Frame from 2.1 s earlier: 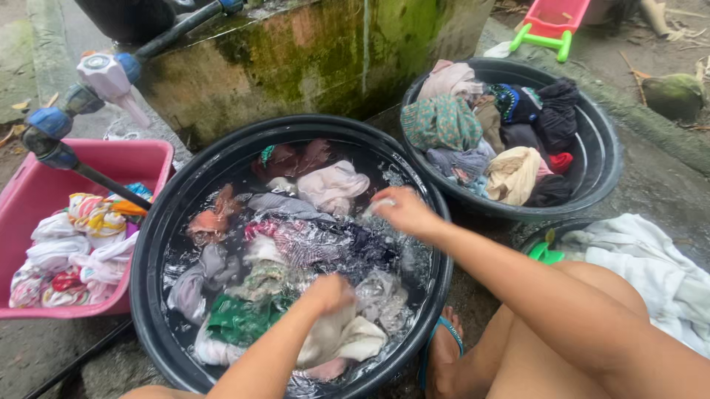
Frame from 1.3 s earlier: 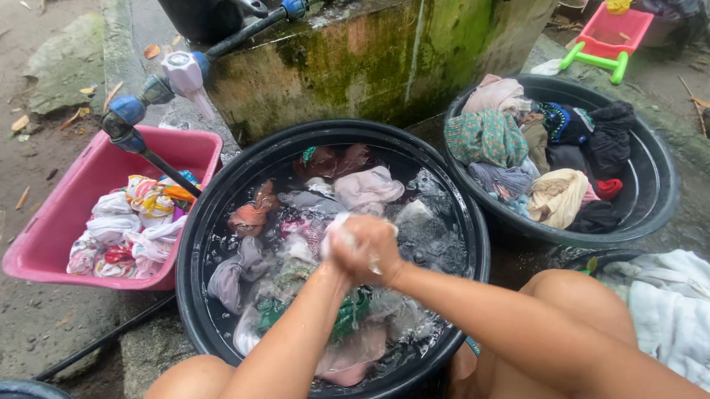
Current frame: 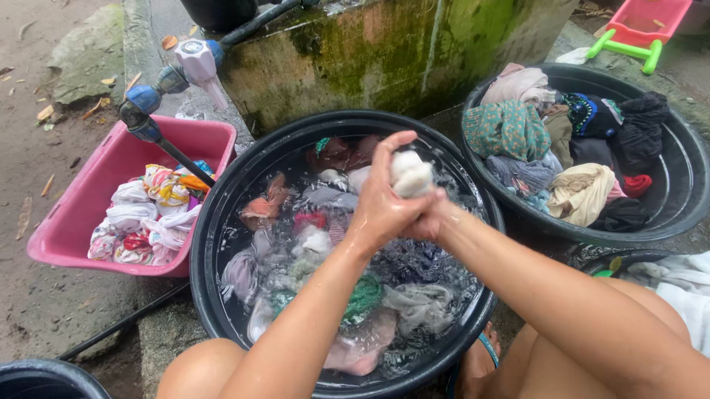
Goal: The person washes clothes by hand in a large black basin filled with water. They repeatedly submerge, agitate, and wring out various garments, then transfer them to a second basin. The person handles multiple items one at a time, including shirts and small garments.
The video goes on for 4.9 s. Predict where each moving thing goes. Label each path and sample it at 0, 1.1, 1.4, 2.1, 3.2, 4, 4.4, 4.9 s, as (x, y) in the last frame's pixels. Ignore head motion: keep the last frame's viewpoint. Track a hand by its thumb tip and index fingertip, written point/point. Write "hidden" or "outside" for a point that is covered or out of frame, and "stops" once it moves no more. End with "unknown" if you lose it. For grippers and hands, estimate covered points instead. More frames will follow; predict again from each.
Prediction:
cream garment: (410, 175) (402, 288) (519, 170) (585, 206) stops
lavender-gray garment: (327, 199) (327, 199) (327, 199) (380, 207) (388, 258) (424, 222) (416, 213) (374, 335)
left hand: (432, 190)/(408, 134) (430, 262)/(426, 281) (339, 214)/(337, 227) (366, 181)/(365, 176) (350, 287)/(338, 274) (397, 220)/(387, 193) (353, 168)/(342, 163) (410, 288)/(421, 288)
right hand: (392, 169)/(372, 177) (390, 341)/(393, 336) (560, 117)/(554, 118) (417, 187)/(412, 191) (420, 273)/(409, 261) (427, 172)/(427, 188) (392, 157)/(386, 162) (353, 328)/(374, 328)

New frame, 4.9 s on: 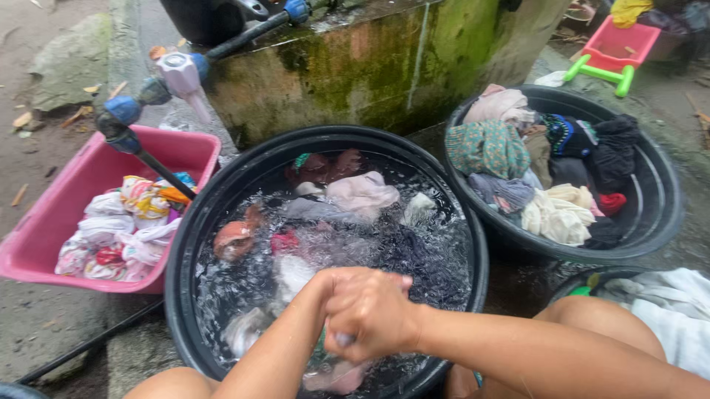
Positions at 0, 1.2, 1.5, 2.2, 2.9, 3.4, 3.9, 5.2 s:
lavender-gray garment: (347, 332) (576, 198) (557, 209) stops
navy garment: (419, 257) (419, 257) (387, 264) (245, 239) (315, 224) (303, 209) (312, 261) (541, 216)
left hand: (393, 294)/(404, 295) (312, 178)/(323, 187) (316, 180)/(326, 188) (360, 215)/(372, 222) (367, 258)/(348, 215) (352, 180)/(349, 153) (369, 232)/(373, 236) (353, 221)/(360, 230)
right hand: (334, 332)/(355, 333) (516, 207)/(526, 201) (404, 246)/(411, 219) (309, 229)/(330, 232) (386, 172)/(383, 166) (375, 171)/(361, 185) (334, 251)/(342, 251) (521, 212)/(544, 208)

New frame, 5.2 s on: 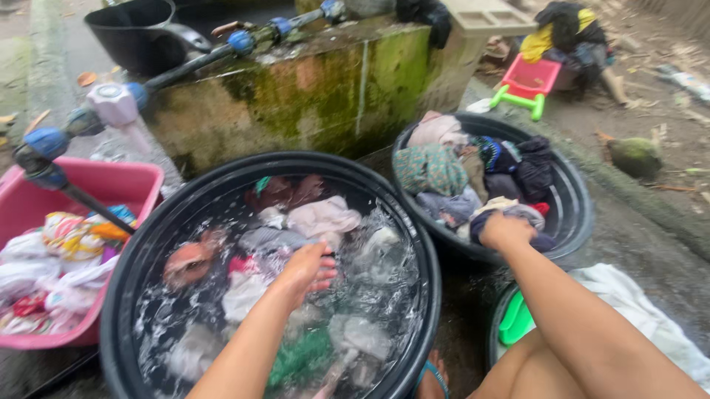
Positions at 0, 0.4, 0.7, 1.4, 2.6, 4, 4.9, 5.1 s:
navy garment: (497, 227) (521, 233) stops
taupe-gray garment: (361, 338) (360, 349) (313, 279) (342, 289) (345, 287) (331, 251) (478, 197) (477, 205)
left hand: (322, 244)/(330, 252) (325, 252)/(331, 261) (344, 250)/(354, 263) (286, 267)/(285, 276) (322, 284)/(310, 257) (324, 213)/(334, 229) (295, 214)/(300, 217) (294, 220)/(298, 220)
right hand: (479, 224)/(499, 219) (351, 350)/(359, 335) (321, 227)/(317, 234) (398, 246)/(401, 253) (340, 253)/(343, 264) (320, 277)/(317, 268) (458, 224)/(485, 200) (467, 204)/(486, 196)

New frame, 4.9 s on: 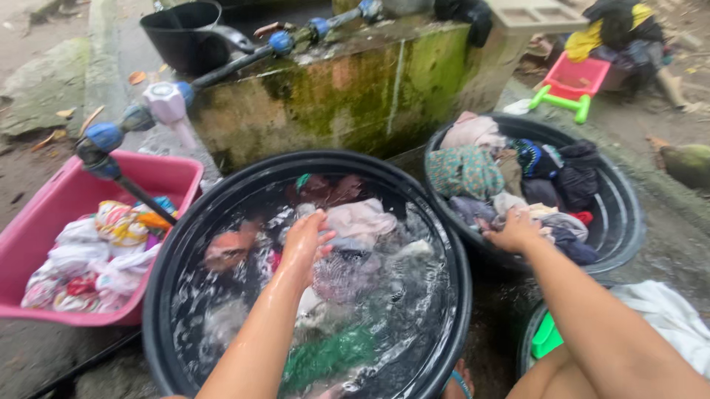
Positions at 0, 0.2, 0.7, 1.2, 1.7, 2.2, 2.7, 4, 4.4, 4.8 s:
taupe-gray garment: (508, 208) (506, 217) (523, 219) stops
maroon striped garment: (347, 275) (347, 275) (318, 294) (302, 258) (362, 283) (368, 225) (371, 229) (538, 207) (544, 210) (544, 210)
pale pink garment: (359, 222) (359, 222) (359, 222) (359, 222) (359, 222) (359, 222) (359, 222) (359, 222) (359, 222) (361, 267)
left hand: (320, 216)/(324, 220) (319, 222)/(322, 223) (324, 233)/(327, 234) (331, 234)/(353, 246) (371, 252)/(357, 248) (364, 273)/(354, 247) (351, 208)/(350, 202) (336, 237)/(338, 241) (322, 237)/(323, 242) (330, 250)/(330, 257)
right hand: (484, 234)/(513, 211) (494, 214)/(515, 207) (368, 312)/(349, 279) (315, 204)/(320, 209) (390, 272)/(400, 271) (410, 161)/(408, 168) (367, 199)/(352, 207) (502, 242)/(518, 227) (467, 224)/(473, 200) (351, 293)/(358, 290)

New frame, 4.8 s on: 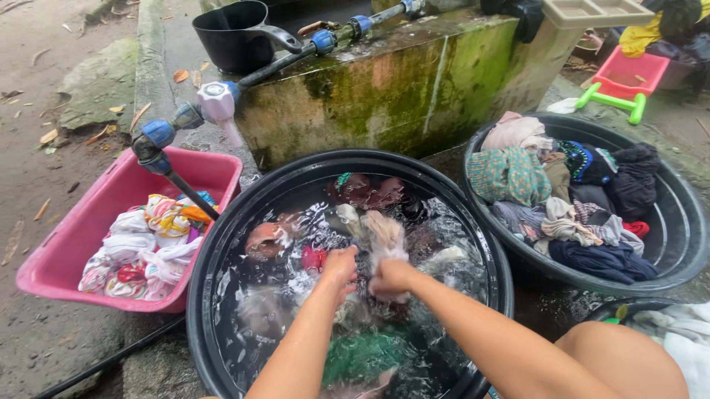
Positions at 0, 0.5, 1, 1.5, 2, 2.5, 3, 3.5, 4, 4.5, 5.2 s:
pale pink garment: (388, 266) (343, 255) (377, 294) (356, 274) (364, 252) (393, 232) (392, 248) (604, 222) (653, 236) stops
peach garment: (382, 229) (382, 229) (382, 229) (382, 229) (382, 229) (382, 229) (382, 229) (382, 229) (382, 229) (392, 291) (370, 274)
left hand: (353, 247)/(352, 253) (372, 255)/(374, 261) (346, 271)/(348, 282) (360, 258)/(367, 260) (374, 283)/(367, 278) (386, 211)/(386, 216) (405, 237)/(406, 251) (361, 243)/(367, 247) (354, 243)/(359, 247) (346, 242)/(353, 251) (359, 237)/(370, 247)
right hand: (372, 290)/(380, 287) (326, 257)/(335, 262) (419, 262)/(422, 272) (358, 256)/(360, 259) (368, 233)/(365, 233) (394, 200)/(389, 208) (373, 243)/(381, 253) (647, 214)/(622, 210) (435, 272)/(436, 240) (364, 281)/(371, 277) (367, 219)/(369, 235)

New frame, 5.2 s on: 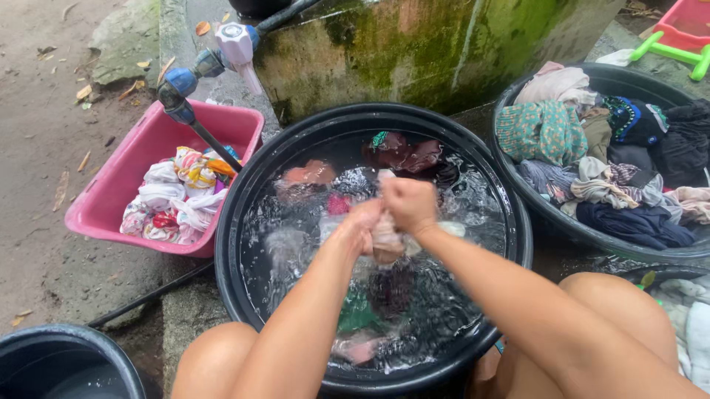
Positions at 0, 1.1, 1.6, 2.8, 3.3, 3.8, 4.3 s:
peach garment: (386, 231) (406, 195) (401, 206) (673, 194) stops
small pinkish-white garment: hidden hidden hidden (417, 198) (368, 209) (387, 225) (388, 216)
left hand: (377, 201)/(388, 211) (397, 176)/(399, 182) (395, 159)/(397, 182) (430, 145)/(424, 150) (356, 165)/(367, 173) (353, 215)/(351, 219) (386, 235)/(382, 210)
right hand: (386, 180)/(388, 197) (408, 177)/(396, 186) (386, 229)/(387, 228) (496, 163)/(483, 168) (370, 176)/(363, 184) (432, 200)/(439, 207) (405, 185)/(402, 187)

